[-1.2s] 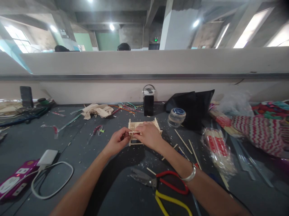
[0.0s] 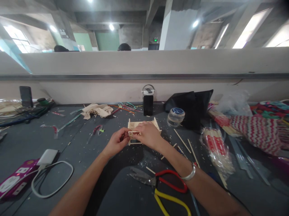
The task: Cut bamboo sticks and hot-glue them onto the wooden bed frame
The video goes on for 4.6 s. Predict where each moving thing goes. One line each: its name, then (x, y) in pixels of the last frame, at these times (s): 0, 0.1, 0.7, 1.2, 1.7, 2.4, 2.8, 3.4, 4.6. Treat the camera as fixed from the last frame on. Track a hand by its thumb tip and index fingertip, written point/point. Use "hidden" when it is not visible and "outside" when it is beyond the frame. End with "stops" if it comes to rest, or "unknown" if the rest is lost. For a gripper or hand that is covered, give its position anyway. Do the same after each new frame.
short bamboo stick piece: (133, 133) (133, 133) (133, 132) (133, 132) (165, 104) (151, 124) (133, 132) stops
left hand: (130, 138)/(131, 135) (130, 137)/(131, 135) (131, 136)/(131, 135) (131, 137)/(131, 133) (127, 135)/(128, 129) (132, 136)/(132, 131) (134, 136)/(134, 134) (134, 136)/(132, 137) (132, 136)/(132, 136)
right hand: (132, 136)/(136, 135) (132, 135)/(136, 135) (133, 135)/(136, 135) (132, 136)/(135, 131) (164, 111)/(166, 121) (142, 121)/(139, 123) (133, 132)/(133, 131) stops

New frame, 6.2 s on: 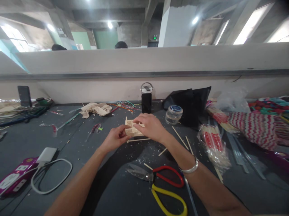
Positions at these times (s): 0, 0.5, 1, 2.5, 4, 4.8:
short bamboo stick piece: (141, 125) (142, 125) (132, 129) hidden (129, 130) (129, 131)
right hand: (134, 124)/(134, 124) (136, 124)/(135, 126) (131, 131)/(131, 128) (135, 141)/(133, 143) (130, 130)/(131, 130) (132, 131)/(130, 129)

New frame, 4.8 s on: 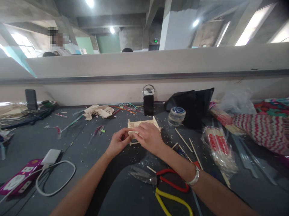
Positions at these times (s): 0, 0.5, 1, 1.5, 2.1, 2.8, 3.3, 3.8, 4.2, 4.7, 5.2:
short bamboo stick piece: (132, 133) (130, 132) (134, 135) hidden hidden (138, 134) (135, 134) (143, 142) (142, 139) (142, 136) (136, 133)
left hand: (133, 136)/(133, 132) (133, 136)/(134, 134) (137, 137)/(137, 136) (136, 139)/(136, 138) (136, 139)/(135, 140) (137, 137)/(137, 135) (135, 138)/(138, 135) (132, 138)/(135, 133) (128, 136)/(130, 129) (135, 137)/(136, 134) (136, 137)/(138, 136)
right hand: (134, 133)/(133, 131) (132, 134)/(134, 134) (137, 135)/(139, 137) (137, 138)/(135, 138) (136, 136)/(135, 136) (144, 138)/(142, 140) (140, 135)/(140, 138) (145, 142)/(149, 147) (146, 145)/(148, 149) (143, 138)/(141, 138) (138, 135)/(137, 134)

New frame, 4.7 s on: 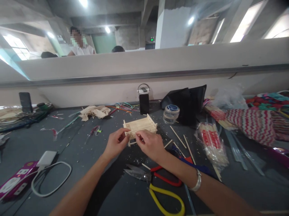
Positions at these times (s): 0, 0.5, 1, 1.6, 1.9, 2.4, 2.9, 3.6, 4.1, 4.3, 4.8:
short bamboo stick piece: (136, 134) (130, 132) (130, 133) (136, 129) (136, 129) (143, 123) hidden hidden (151, 183) (146, 187) (126, 175)
left hand: (129, 136)/(131, 133) (130, 136)/(132, 135) (130, 136)/(133, 133) (131, 137)/(132, 134) (131, 137)/(131, 136) (127, 137)/(128, 129) (120, 138)/(122, 129) (144, 165)/(141, 152) (153, 190)/(157, 180) (144, 196)/(149, 190) (128, 175)/(130, 176)
right hand: (137, 136)/(135, 136) (132, 133)/(131, 132) (133, 133)/(132, 134) (138, 131)/(134, 127) (138, 130)/(135, 128) (143, 124)/(139, 123) (151, 152)/(148, 154) (147, 181)/(141, 182) (154, 182)/(154, 187) (154, 188)/(150, 193) (196, 168)/(182, 152)

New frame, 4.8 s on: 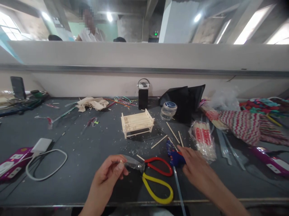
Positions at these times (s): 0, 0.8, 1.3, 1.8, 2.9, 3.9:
blue hot glue gun: (175, 157) (197, 155) (177, 164) (175, 166) (176, 165) hidden
short bamboo stick piece: (121, 163) (138, 156) (137, 154) (137, 155) (138, 154) (131, 150)
left hand: (123, 163)/(125, 164) (140, 156)/(140, 155) (138, 156)/(139, 155) (137, 157)/(139, 157) (138, 156)/(140, 156) (133, 153)/(132, 152)
right hand: (186, 161)/(176, 146) (192, 155)/(184, 155) (175, 168)/(168, 154) (174, 170)/(168, 159) (175, 169)/(169, 161) unknown

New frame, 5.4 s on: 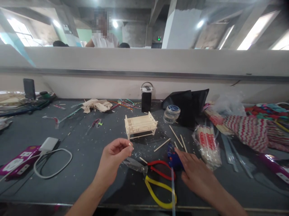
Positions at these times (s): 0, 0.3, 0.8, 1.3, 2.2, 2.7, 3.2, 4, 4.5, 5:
blue hot glue gun: (174, 159) (175, 159) (178, 166) (187, 155) (178, 167) (178, 168) (178, 168) (180, 156) (175, 158) (180, 161)
short bamboo stick piece: (130, 145) (131, 150) (136, 154) (136, 152) (140, 153) (139, 154) (140, 154) (130, 145) (130, 146) (136, 146)
left hand: (133, 147)/(131, 147) (135, 151)/(130, 151) (137, 155)/(133, 156) (136, 153)/(136, 150) (140, 155)/(140, 153) (141, 155)/(140, 153) (141, 155)/(141, 154) (128, 147)/(129, 144) (130, 148)/(130, 148) (135, 149)/(134, 145)
right hand: (187, 167)/(174, 148) (186, 164)/(179, 144) (178, 167)/(177, 148) (190, 161)/(192, 141) (175, 170)/(176, 149) unknown

